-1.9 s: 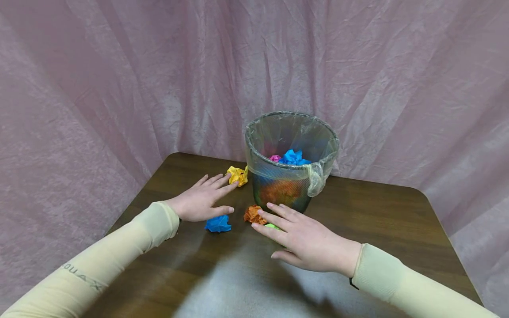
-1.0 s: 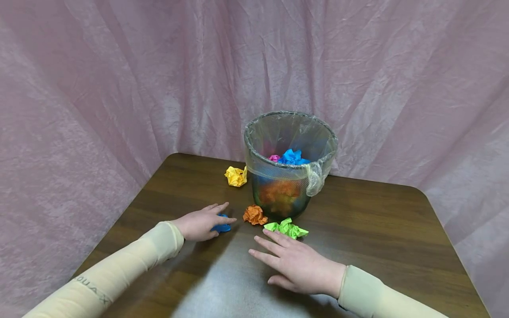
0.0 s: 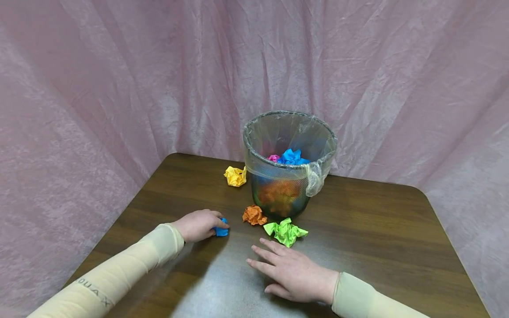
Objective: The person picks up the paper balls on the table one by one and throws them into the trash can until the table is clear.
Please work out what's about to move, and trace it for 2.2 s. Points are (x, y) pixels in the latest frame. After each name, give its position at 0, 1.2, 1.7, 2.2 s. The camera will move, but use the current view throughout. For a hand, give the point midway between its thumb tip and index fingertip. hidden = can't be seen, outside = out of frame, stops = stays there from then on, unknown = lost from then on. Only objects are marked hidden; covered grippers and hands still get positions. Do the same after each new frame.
blue paper ball: (221, 228) (218, 227) (209, 206) hidden
left hand: (220, 229) (216, 229) (211, 210) unknown

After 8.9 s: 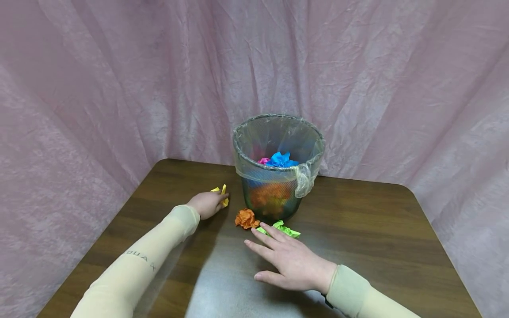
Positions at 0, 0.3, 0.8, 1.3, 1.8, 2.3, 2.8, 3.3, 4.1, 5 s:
yellow paper ball: (222, 196) (218, 202) (211, 217) (214, 229) (231, 248) (253, 259) (256, 261) (256, 264) (255, 261) (254, 229)
left hand: (224, 200) (220, 206) (214, 221) (217, 235) (233, 255) (254, 268) (258, 270) (257, 271) (253, 266) (251, 238)

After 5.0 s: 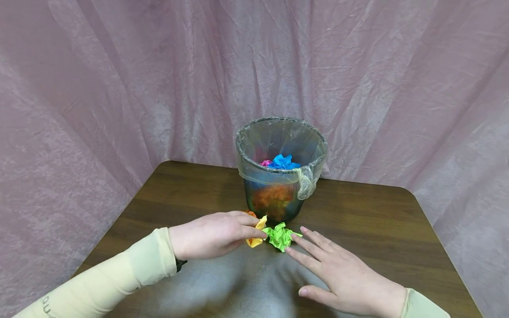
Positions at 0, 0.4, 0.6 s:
yellow paper ball: (257, 231) (259, 205) hidden
left hand: (254, 239) (257, 214) unknown
right hand: (290, 267) (294, 254) unknown

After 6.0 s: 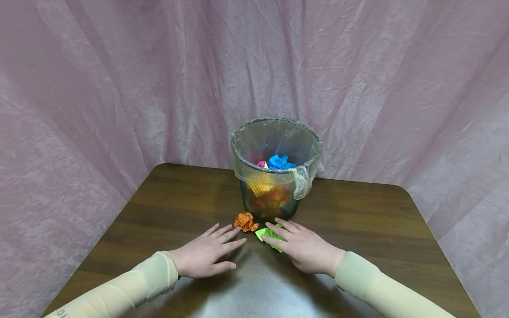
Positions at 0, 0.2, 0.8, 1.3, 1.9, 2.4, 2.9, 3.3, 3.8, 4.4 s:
green paper ball: (272, 238) (272, 238) (272, 244) (278, 248) (281, 253) (295, 250) (315, 235) (331, 220) (343, 202) hidden
left hand: (238, 252) (237, 248) (238, 248) (242, 249) (246, 251) (253, 253) (267, 256) unknown
right hand: (272, 243) (270, 242) (271, 244) (272, 246) (280, 258) (296, 254) (313, 244) (332, 229) (342, 212) unknown

